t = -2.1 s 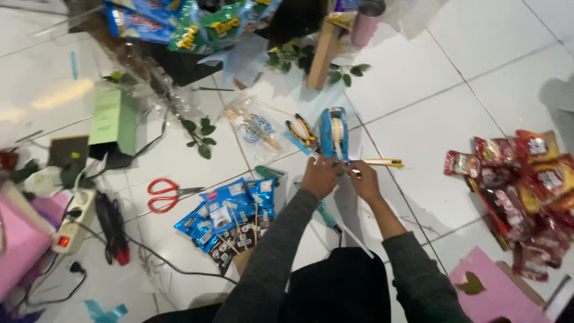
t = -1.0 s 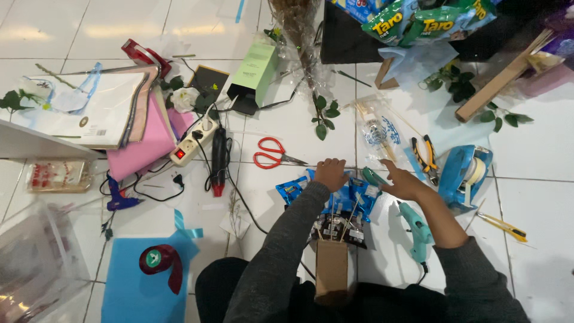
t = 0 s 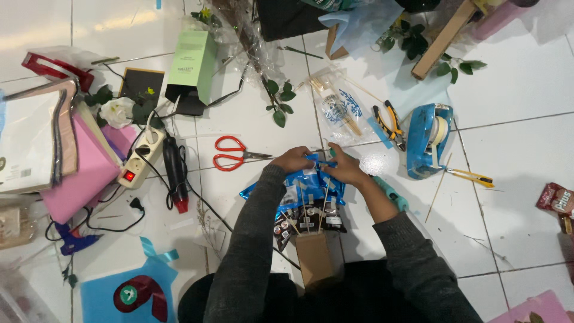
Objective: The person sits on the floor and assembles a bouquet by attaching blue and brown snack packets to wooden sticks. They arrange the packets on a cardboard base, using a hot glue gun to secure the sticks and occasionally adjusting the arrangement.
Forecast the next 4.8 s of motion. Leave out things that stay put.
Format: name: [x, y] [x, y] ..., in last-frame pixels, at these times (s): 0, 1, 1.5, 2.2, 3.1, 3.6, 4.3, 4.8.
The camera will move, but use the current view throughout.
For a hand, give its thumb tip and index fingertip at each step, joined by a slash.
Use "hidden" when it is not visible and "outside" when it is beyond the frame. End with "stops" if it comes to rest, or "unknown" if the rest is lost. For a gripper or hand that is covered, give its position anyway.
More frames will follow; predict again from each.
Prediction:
small strip of tape: hidden hidden hidden hidden hidden hidden [435, 159] [441, 174]
left hand: [314, 167]/[312, 157] [317, 161]/[316, 154] [314, 162]/[317, 155] [316, 162]/[316, 156] [317, 172]/[322, 156] [321, 145]/[325, 133] [424, 179]/[436, 158] [417, 180]/[436, 169]
right hand: [324, 169]/[329, 146] [320, 174]/[329, 144] [322, 163]/[323, 163] [318, 172]/[323, 174] [320, 176]/[329, 161] [446, 144]/[446, 142] [435, 162]/[437, 167] [440, 174]/[437, 176]

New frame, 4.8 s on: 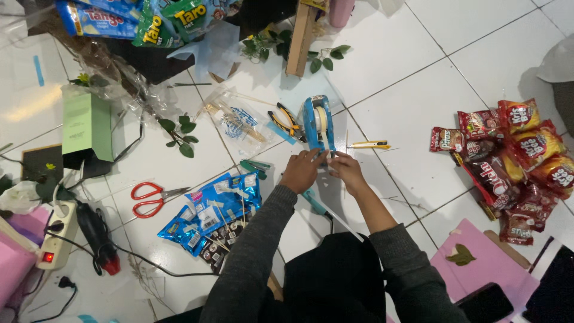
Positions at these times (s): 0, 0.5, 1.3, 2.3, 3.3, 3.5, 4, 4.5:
snack bouquet on cardboard base: [221, 224] [221, 224] [228, 233] [206, 240] [208, 237] [210, 236] stops
blue snack packet on a stick: [248, 188] [248, 188] [259, 194] [252, 201] [248, 203] [249, 202] [254, 186] [256, 186]
small strip of tape: [329, 157] [337, 161] [213, 209] [185, 184] hidden hidden hidden hidden
left hand: [314, 169]/[325, 154] [320, 168]/[327, 153] [183, 210]/[177, 207] [178, 209]/[175, 212] [178, 208]/[184, 203] [178, 201]/[184, 198] [188, 210]/[190, 200] [196, 211]/[194, 199]
right hand: [325, 158]/[327, 161] [338, 169]/[338, 170] [216, 209]/[217, 204] [199, 214]/[189, 186] [191, 211]/[192, 210] [187, 211]/[188, 208] stops

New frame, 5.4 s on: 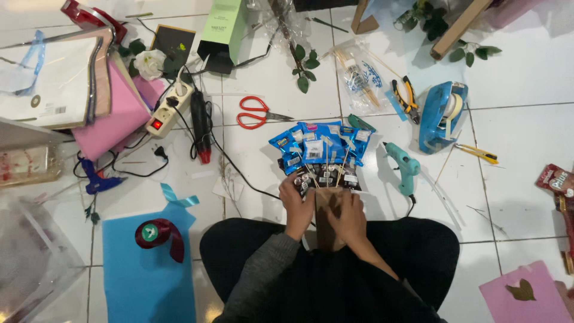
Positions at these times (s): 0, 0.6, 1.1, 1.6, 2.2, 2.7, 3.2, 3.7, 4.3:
snack bouquet on cardboard base: [323, 169] [309, 153] [318, 158] [316, 148] [316, 148] [317, 147] [316, 147] [315, 148] [321, 138]
blue snack packet on a stick: [356, 143] [349, 136] [343, 131] [343, 126] [342, 125] [341, 124] [340, 124] [340, 122] hidden
left hand: [309, 189]/[294, 174] [331, 219]/[320, 201] [331, 214]/[328, 195] [312, 154]/[302, 139] [290, 126]/[283, 126] [289, 115]/[285, 127] [283, 115]/[279, 131] [282, 123]/[275, 128] [289, 157]/[294, 149]
right hand: [327, 210]/[338, 198] [333, 210]/[329, 190] [343, 201]/[349, 189] [301, 186]/[315, 154] [307, 185]/[305, 156] [308, 187]/[301, 158] [309, 188]/[300, 159] [316, 181]/[335, 159] [319, 191]/[346, 148]

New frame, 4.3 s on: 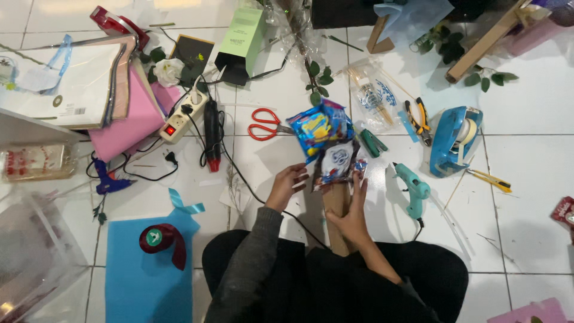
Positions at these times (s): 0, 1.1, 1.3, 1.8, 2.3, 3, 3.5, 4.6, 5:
snack bouquet on cardboard base: [332, 157] [317, 164] [317, 166] stops
blue snack packet on a stick: hidden [359, 139] [359, 141] [354, 150] [355, 154] [355, 155] [353, 155] [358, 156] [349, 152]
left hand: [299, 173]/[304, 165] [330, 213]/[308, 189] [329, 215]/[307, 190] [328, 209]/[316, 181] [329, 208]/[320, 180] [330, 208]/[334, 183] [327, 206]/[339, 187] [346, 171]/[345, 145] [344, 167]/[339, 144]
right hand: [327, 211]/[356, 169] [334, 169]/[340, 169] [333, 172]/[336, 173] [333, 177]/[332, 178] [348, 182]/[347, 180] [349, 179]/[348, 180] [346, 177]/[347, 180] [364, 160]/[368, 163] [347, 151]/[348, 148]

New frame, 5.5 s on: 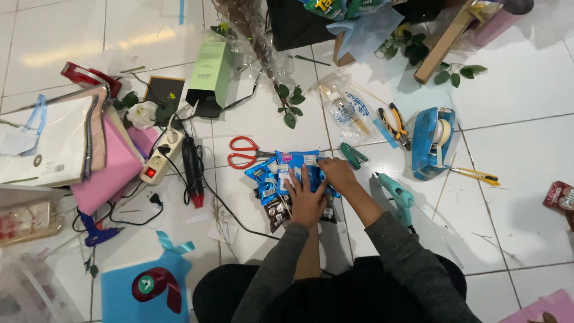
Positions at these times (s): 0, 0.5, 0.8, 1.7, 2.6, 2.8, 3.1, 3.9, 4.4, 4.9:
left hand: [327, 195]/[328, 178] [329, 194]/[327, 182] [328, 195]/[326, 181] [324, 214]/[326, 194] [322, 211]/[322, 192] [322, 212]/[324, 191] [323, 213]/[325, 192] [318, 234]/[314, 214] [322, 250]/[288, 227] [318, 242]/[292, 218]
right hand: [326, 170]/[320, 164] [326, 171]/[319, 168] [324, 175]/[319, 172] [328, 195]/[330, 200] [343, 179]/[340, 183] [332, 183]/[356, 163] [334, 183]/[355, 162] [354, 216]/[356, 223] [324, 222]/[338, 212] [311, 208]/[328, 193]

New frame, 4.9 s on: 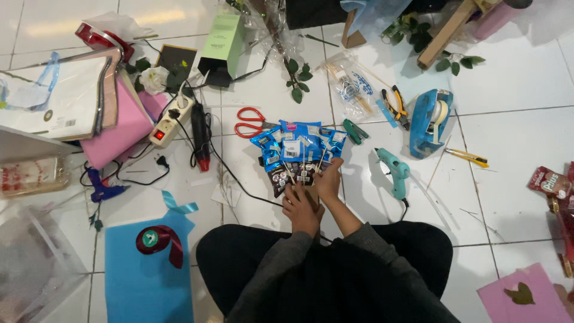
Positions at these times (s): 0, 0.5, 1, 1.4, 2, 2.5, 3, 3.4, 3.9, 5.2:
blue snack packet on a stick: [332, 143] [331, 141] [329, 143] [329, 145] [330, 153] [330, 153] [330, 147] [331, 144] [354, 109] [339, 110]
left hand: [319, 207]/[297, 181] [320, 210]/[294, 188] [318, 211]/[294, 186] [321, 206]/[295, 187] [310, 178]/[322, 181] [311, 196]/[318, 198] [326, 209]/[281, 181] [305, 188]/[294, 172] [317, 207]/[287, 180] [318, 205]/[296, 191]
right hand: [315, 174]/[331, 161] [321, 148]/[330, 136] [322, 133]/[320, 121] [334, 112]/[339, 96] [313, 194]/[318, 183] [307, 204]/[303, 206] [316, 179]/[321, 185] [315, 178]/[315, 185] [332, 147]/[333, 152] [323, 160]/[325, 163]

